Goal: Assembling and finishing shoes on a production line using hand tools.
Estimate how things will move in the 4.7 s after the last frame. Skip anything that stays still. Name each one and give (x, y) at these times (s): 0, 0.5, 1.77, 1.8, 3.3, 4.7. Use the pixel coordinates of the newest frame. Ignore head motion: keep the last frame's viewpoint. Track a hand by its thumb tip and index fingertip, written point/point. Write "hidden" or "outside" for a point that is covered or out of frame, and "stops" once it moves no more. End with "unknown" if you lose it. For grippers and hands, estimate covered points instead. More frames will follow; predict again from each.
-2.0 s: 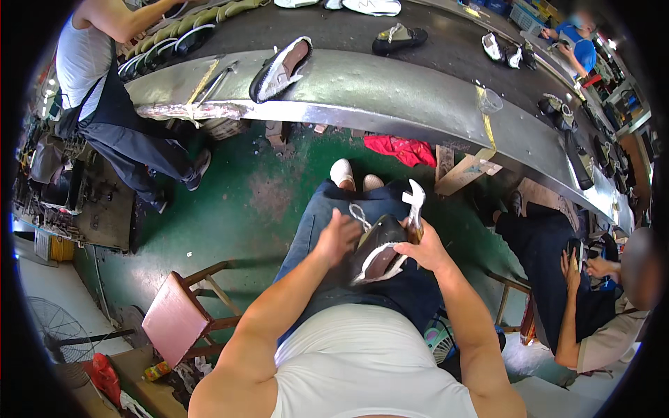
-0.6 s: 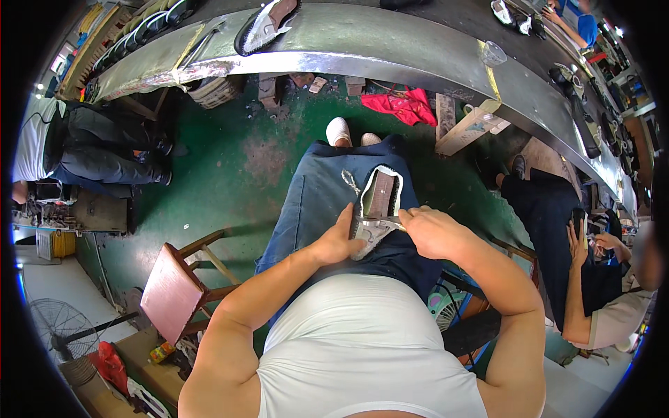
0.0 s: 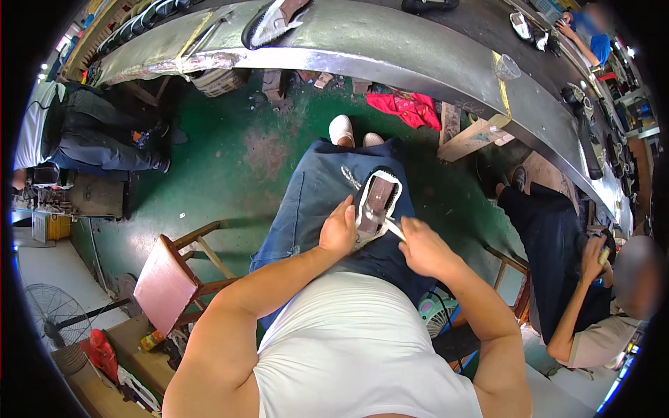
metal lasting pliers: (393, 227) (414, 211) (416, 229) (416, 228) (395, 221) (385, 217)
black loafer on a last, brown insole: (374, 207) (377, 206) (362, 218) (365, 219) (378, 208) (369, 209)
left hand: (351, 207)/(350, 196) (368, 223)/(378, 200) (386, 192)/(379, 172) (383, 203)/(377, 181) (366, 219)/(373, 191) (358, 235)/(348, 196)
right hand: (400, 242)/(403, 224) (415, 230)/(421, 227) (413, 252)/(413, 246) (413, 252)/(413, 246) (400, 242)/(401, 243) (394, 231)/(403, 236)

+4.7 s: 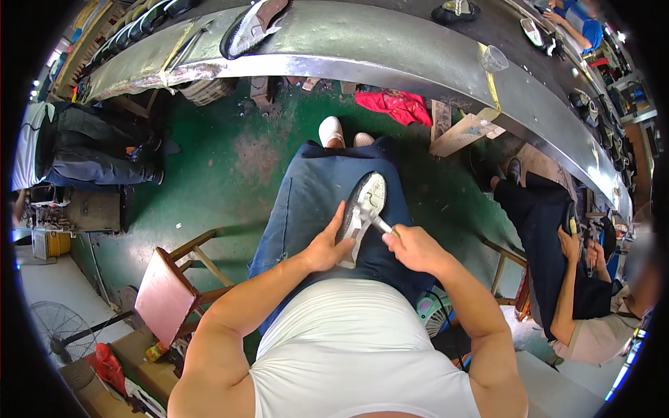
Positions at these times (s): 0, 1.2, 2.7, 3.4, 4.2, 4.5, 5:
metal lasting pliers: (378, 223) (400, 220) (374, 166) (396, 195) (371, 193) (370, 193) (357, 186)
black loafer on a last, brown insole: (361, 217) outside (422, 1) stops
black loafer on a last, brown insole: (254, 26) hidden (346, 210) (349, 233) (351, 227) (352, 225) (347, 208)
left hand: (352, 242)/(341, 203) outside (349, 182)/(345, 156) (340, 252)/(343, 197) (336, 250)/(344, 197) (339, 247)/(341, 194) (349, 229)/(338, 182)
right hand: (387, 237)/(398, 240) (407, 226)/(395, 239) (363, 186)/(369, 171) (373, 220)/(376, 206) (356, 211)/(358, 202) (355, 221)/(362, 200) (350, 216)/(362, 172)

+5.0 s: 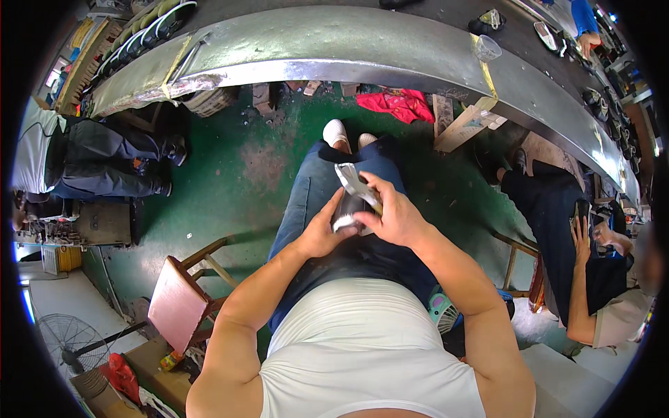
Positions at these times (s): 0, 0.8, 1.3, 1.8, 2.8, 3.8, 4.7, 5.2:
metal lasting pliers: (361, 189) (396, 195) (399, 183) (387, 234) (379, 226) (376, 216) (369, 194) (370, 218)
black loafer on a last, brown insole: (350, 212) (358, 217) (362, 219) (364, 218) (373, 215) (352, 208) (355, 209) (358, 211)
left hand: (356, 232)/(342, 187) (346, 221)/(356, 214) (353, 225)/(361, 214) (356, 248)/(350, 212) (366, 254)/(347, 215) (329, 207)/(331, 202) (356, 224)/(351, 200) (351, 230)/(334, 209)
right hand: (355, 220)/(365, 175) (387, 214)/(393, 209) (396, 196)/(396, 211) (404, 248)/(404, 235) (406, 241)/(405, 229) (387, 234)/(393, 229) (371, 195)/(381, 213) (372, 226)/(384, 241)

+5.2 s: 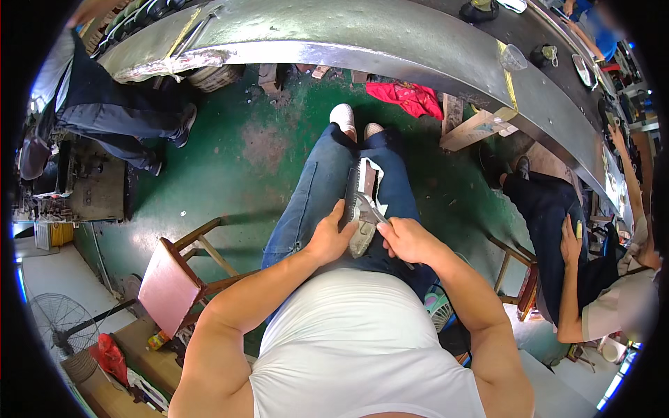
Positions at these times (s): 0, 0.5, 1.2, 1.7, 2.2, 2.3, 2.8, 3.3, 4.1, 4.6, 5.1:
metal lasting pliers: (376, 215) (406, 223) (413, 221) (394, 220) (394, 214) (391, 215) (392, 208) (383, 212) (393, 193) (386, 229) (394, 246)
left hand: (355, 225)/(338, 201) (351, 236)/(338, 187) (368, 199)/(363, 171) (360, 201)/(356, 201) (351, 184)/(362, 191) (353, 186)/(363, 192) (355, 193)/(360, 190) (366, 186)/(360, 185) (379, 199)/(363, 193) (386, 198)/(374, 195) (382, 209)/(373, 197)
right hand: (378, 225)/(388, 240) (405, 231)/(401, 240) (410, 246)/(409, 241) (399, 243)/(398, 243) (396, 231)/(399, 238) (397, 230)/(400, 229) (401, 229)/(410, 229) (378, 229)/(379, 240) (402, 201)/(409, 214) (401, 249)/(407, 242) (406, 263)/(409, 257)

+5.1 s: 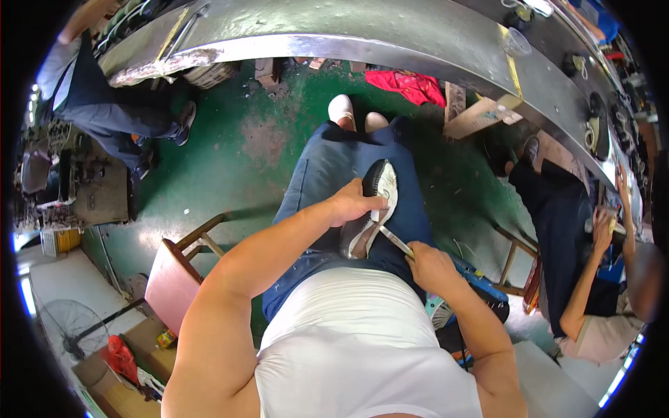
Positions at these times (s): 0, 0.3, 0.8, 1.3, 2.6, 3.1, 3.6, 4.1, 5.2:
metal lasting pliers: (395, 240) (411, 231) (388, 215) (376, 238) (413, 210) (411, 205) (410, 192) (449, 71) (437, 48)
black loafer on a last, brown insole: (369, 209) (371, 206) (369, 205) (367, 208) (348, 185) (349, 63) outside outside outside
left hand: (382, 202)/(373, 189) (375, 217)/(362, 177) (371, 219)/(348, 179) (363, 239)/(344, 195) (347, 212)/(346, 179) (316, 52)/(365, 66) outside outside outside
right hand: (407, 258)/(410, 251) (415, 249)/(421, 252) (391, 224)/(402, 226) (382, 242)/(394, 240) (417, 210)/(403, 223) (408, 211)/(402, 221) (405, 207)/(409, 216) (457, 86)/(463, 62) (453, 63)/(455, 38)

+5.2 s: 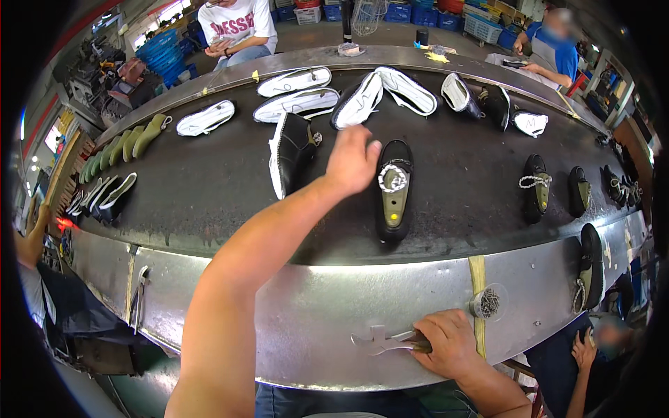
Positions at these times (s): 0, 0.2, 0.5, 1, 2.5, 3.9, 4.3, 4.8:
metal lasting pliers: (395, 342) (395, 347) (391, 346) (383, 334) (366, 312) outside outside outside
black loafer with white underside: (359, 100) (360, 98) (361, 103) (297, 286) (274, 284) outside outside outside
black loafer with white underside: (296, 106) (296, 106) (296, 106) (296, 106) (162, 299) (161, 287) stops
left hand: (372, 144)/(360, 133) (354, 116)/(330, 109) (355, 111)/(345, 130) (264, 341)/(254, 319) (220, 307)/(192, 269) outside/(299, 410) outside outside/(274, 417)
right hand: (415, 349)/(416, 326) (415, 352)/(414, 331) (412, 353)/(412, 331) (403, 343)/(405, 322) (375, 323)/(387, 304) outside outside outside

